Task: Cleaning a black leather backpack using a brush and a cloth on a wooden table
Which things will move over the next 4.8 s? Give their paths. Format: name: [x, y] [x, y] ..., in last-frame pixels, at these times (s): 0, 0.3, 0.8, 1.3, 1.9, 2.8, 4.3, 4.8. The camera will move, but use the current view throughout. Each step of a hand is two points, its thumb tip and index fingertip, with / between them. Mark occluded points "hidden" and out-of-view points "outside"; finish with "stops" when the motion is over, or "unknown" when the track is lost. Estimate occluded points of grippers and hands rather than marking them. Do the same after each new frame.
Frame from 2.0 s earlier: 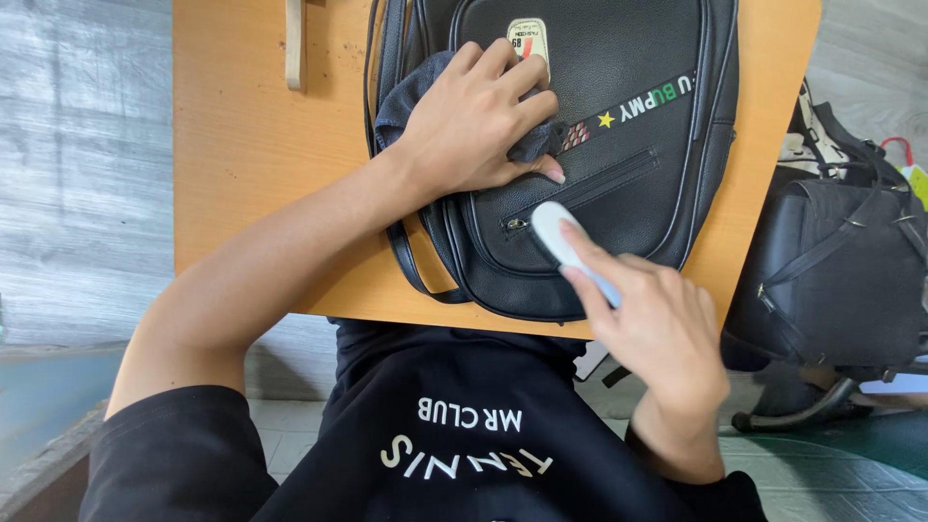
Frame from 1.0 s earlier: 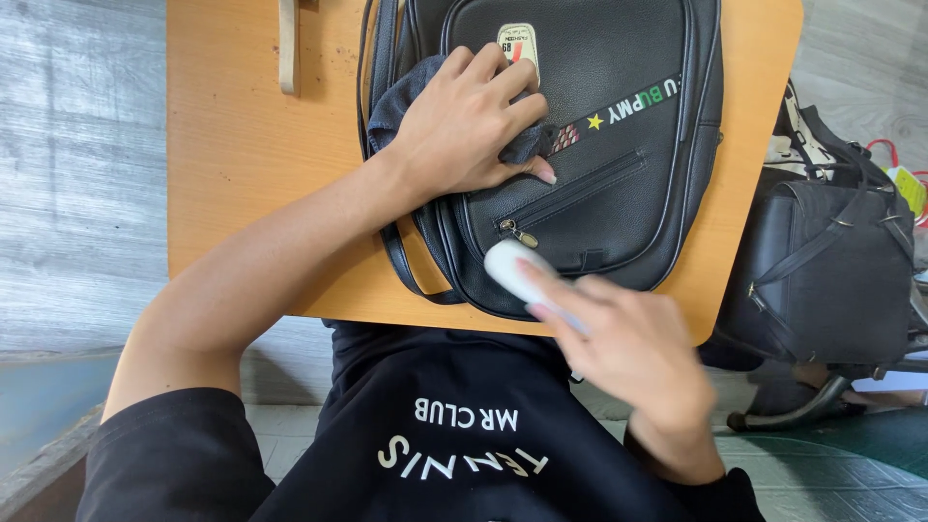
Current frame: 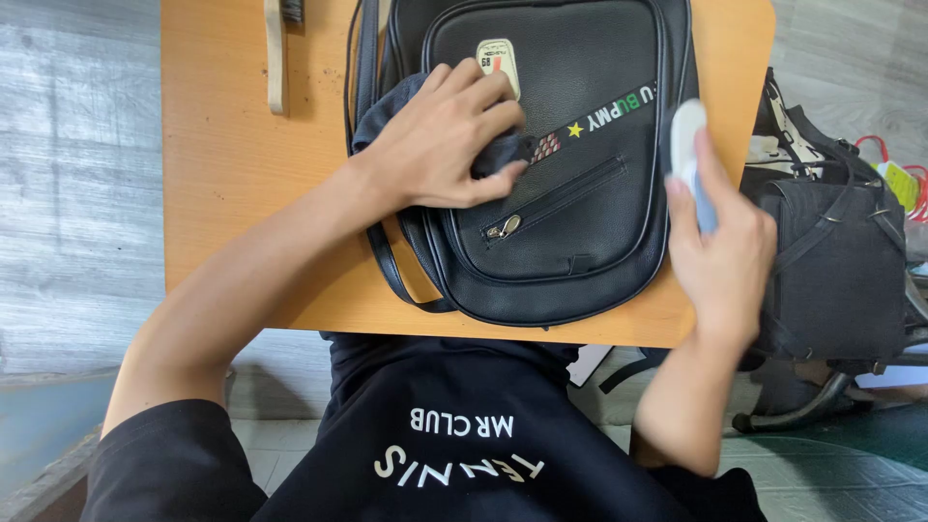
black leather backpack: [539, 148] [531, 143] [535, 149] [534, 144] [532, 147] [525, 145] [532, 139] [577, 143]
white and blue brush: [693, 162] [689, 138] [690, 140] [682, 139] [686, 138] [683, 137] [686, 216] [777, 97]
dark blue-grey cloth: [420, 128] [434, 242] [430, 198] [466, 217] [467, 201] [561, 158] hidden [375, 147]
left hand: [522, 172]/[505, 130] [471, 291]/[495, 267] [467, 240]/[477, 236] [543, 253]/[531, 255] [537, 246]/[537, 248] [627, 208]/[648, 204] unknown
right hand: [672, 183]/[695, 137] [680, 151]/[710, 103] [683, 151]/[710, 102] [673, 154]/[707, 108] [675, 155]/[710, 110] [674, 155]/[710, 107] [647, 237]/[667, 241] [744, 121]/[794, 96]

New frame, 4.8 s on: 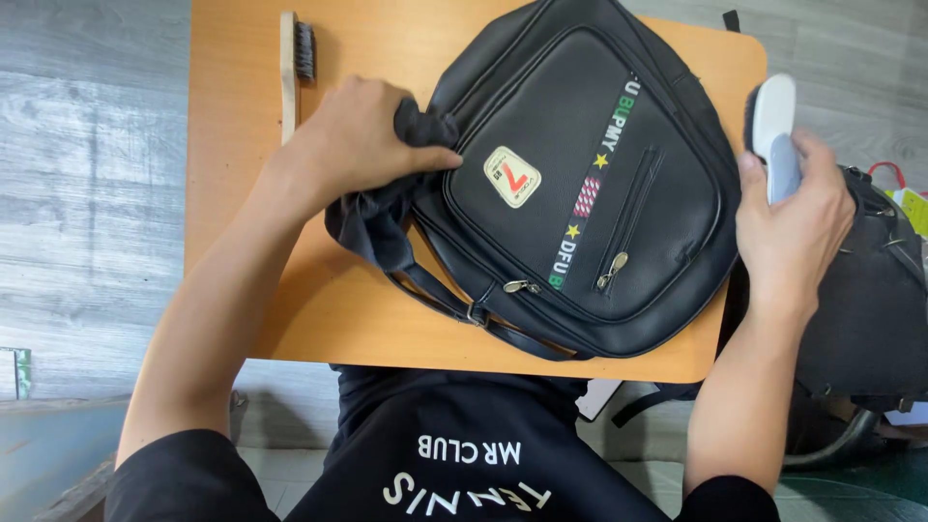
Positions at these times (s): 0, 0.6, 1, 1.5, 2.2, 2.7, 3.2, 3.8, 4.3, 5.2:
white and blue brush: [776, 136] [589, 90] [573, 93] [533, 131] [621, 86] [582, 168] [566, 212] [577, 115] [509, 159] [612, 94]
left hand: [461, 155]/[387, 144] [438, 137]/[398, 140] [433, 131]/[401, 135] [432, 130]/[398, 132] [433, 131]/[402, 132] [430, 131]/[395, 137] [431, 132]/[398, 136] [429, 133]/[400, 135] [431, 137]/[411, 134] [430, 135]/[414, 129]
right hand: [744, 159]/[793, 135] [586, 120]/[592, 53] [565, 135]/[563, 75] [519, 185]/[535, 155] [602, 140]/[608, 73] [578, 206]/[582, 146] [566, 252]/[556, 195] [576, 150]/[580, 87] [526, 187]/[499, 135] [598, 131]/[591, 75]

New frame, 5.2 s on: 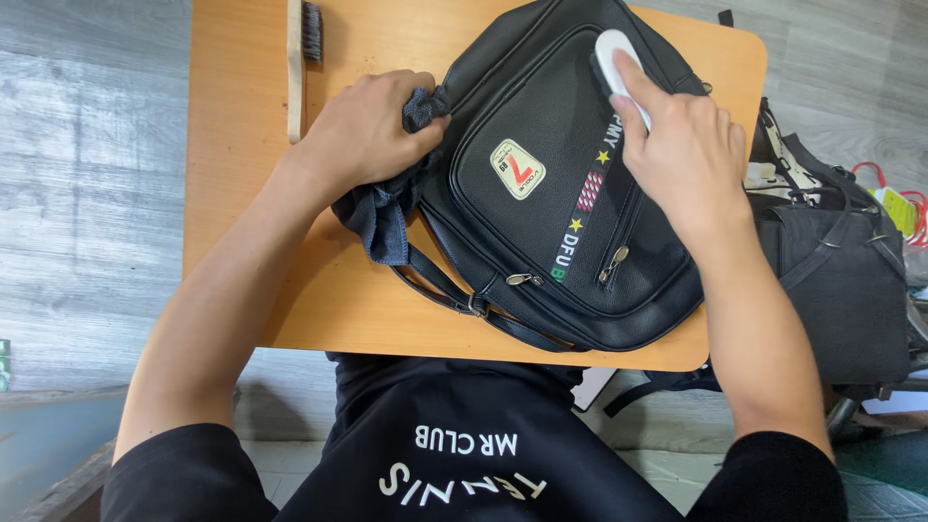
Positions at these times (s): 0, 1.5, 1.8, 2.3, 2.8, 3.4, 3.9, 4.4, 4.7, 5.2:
white and blue brush: [625, 83] [490, 190] [540, 246] [549, 257] [555, 264] [569, 264] [551, 263] [548, 247] [559, 203] [627, 96]
right hand: [611, 119]/[604, 64] [506, 217]/[486, 157] [545, 271]/[521, 213] [553, 285]/[531, 228] [564, 292]/[537, 235] [570, 289]/[557, 231] [571, 287]/[539, 231] [567, 272]/[541, 217] [558, 240]/[552, 185] [628, 134]/[626, 80]

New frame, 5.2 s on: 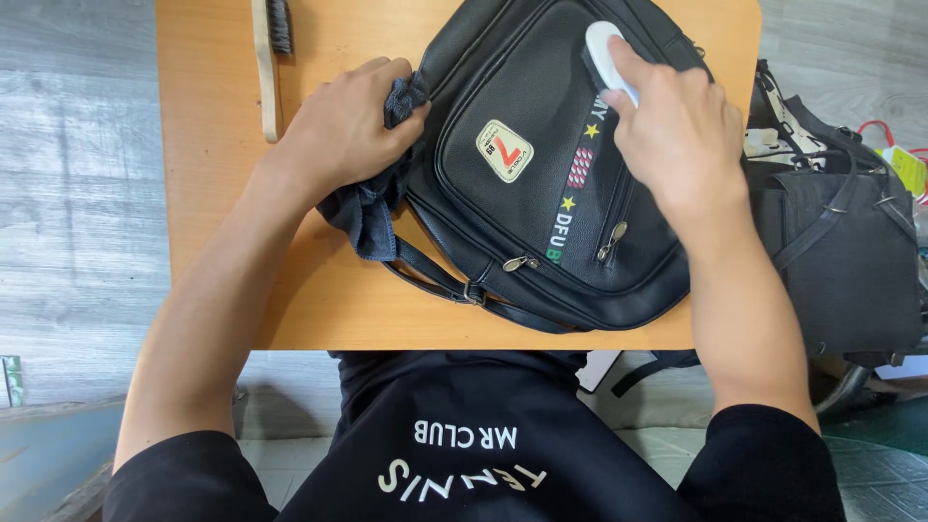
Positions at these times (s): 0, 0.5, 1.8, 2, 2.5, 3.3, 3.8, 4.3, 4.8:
white and blue brush: [613, 70] [574, 139] [506, 116] [480, 183] [515, 208] [483, 184] [523, 205] [550, 237] [552, 242]
right hand: [616, 110]/[611, 53] [572, 164]/[581, 99] [506, 152]/[495, 84] [495, 203]/[465, 142] [526, 233]/[501, 177] [494, 219]/[476, 160] [536, 237]/[526, 180] [561, 255]/[535, 194] [558, 258]/[549, 192]

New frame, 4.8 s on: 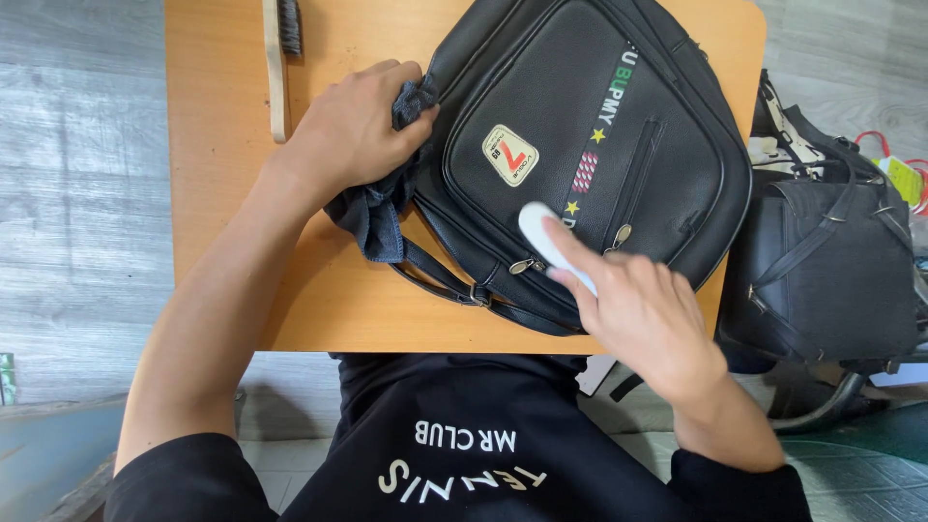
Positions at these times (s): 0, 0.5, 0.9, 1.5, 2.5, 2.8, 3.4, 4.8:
white and blue brush: [560, 248] [527, 124] [520, 105] [571, 122] [580, 70] [666, 84] [658, 91] [676, 84]
dark blue-grey cloth: [377, 183] [377, 183] [376, 182] [389, 176] [386, 176] [417, 128] [464, 160] [499, 185]
left hand: [432, 113]/[407, 106] [432, 114]/[410, 106] [432, 115]/[410, 108] [440, 117]/[387, 110] [420, 116]/[376, 96] [468, 100]/[433, 71] [496, 153]/[482, 137] [562, 132]/[561, 130]
right hand: [566, 265]/[558, 199] [529, 162]/[519, 95] [515, 156]/[546, 133] [565, 168]/[566, 99] [576, 110]/[583, 43] [640, 127]/[660, 58] [647, 117]/[672, 58] [662, 106]/[695, 53]

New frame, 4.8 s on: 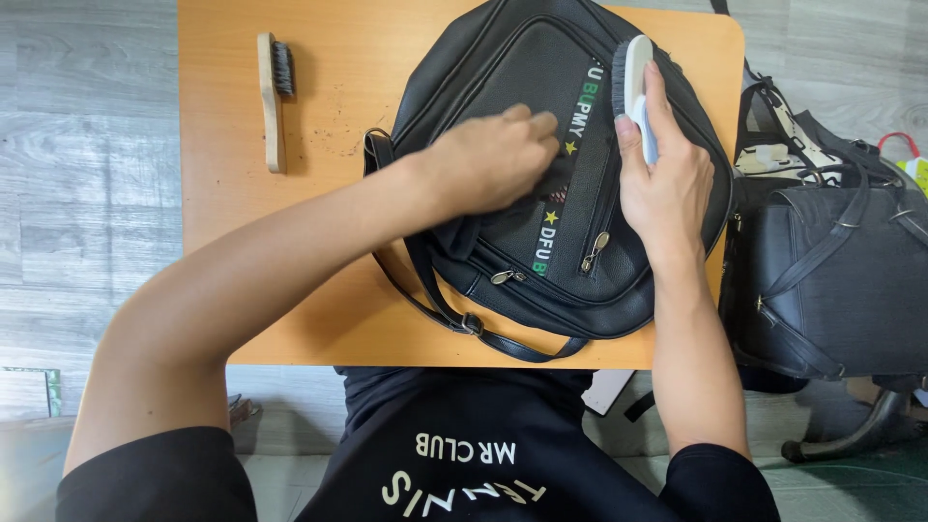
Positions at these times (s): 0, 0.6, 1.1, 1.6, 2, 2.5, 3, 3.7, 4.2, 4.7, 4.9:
white and blue brush: [635, 96] [634, 97] [632, 94] [628, 97] [628, 96] [629, 97] [629, 100] [628, 102] [626, 101] [631, 96] [654, 87]
dark blue-grey cloth: [476, 200] [481, 166] [499, 252] [513, 257] [485, 216] [483, 240] [466, 233] [448, 152] [455, 137] [533, 77] [532, 187]
left hand: [533, 147]/[533, 146] [525, 142]/[529, 131] [524, 246]/[532, 227] [536, 244]/[535, 231] [528, 195]/[519, 196] [517, 213]/[509, 217] [504, 216]/[497, 221] [475, 125]/[477, 129] [480, 104]/[485, 112] [556, 57]/[566, 45] [558, 162]/[563, 156]
right hand: [622, 117]/[651, 65] [620, 120]/[650, 66] [617, 118]/[648, 65] [617, 118]/[646, 67] [616, 119]/[645, 68] [617, 121]/[648, 68] [616, 121]/[646, 68] [617, 124]/[646, 70] [615, 122]/[643, 69] [620, 117]/[650, 65] [636, 108]/[673, 60]

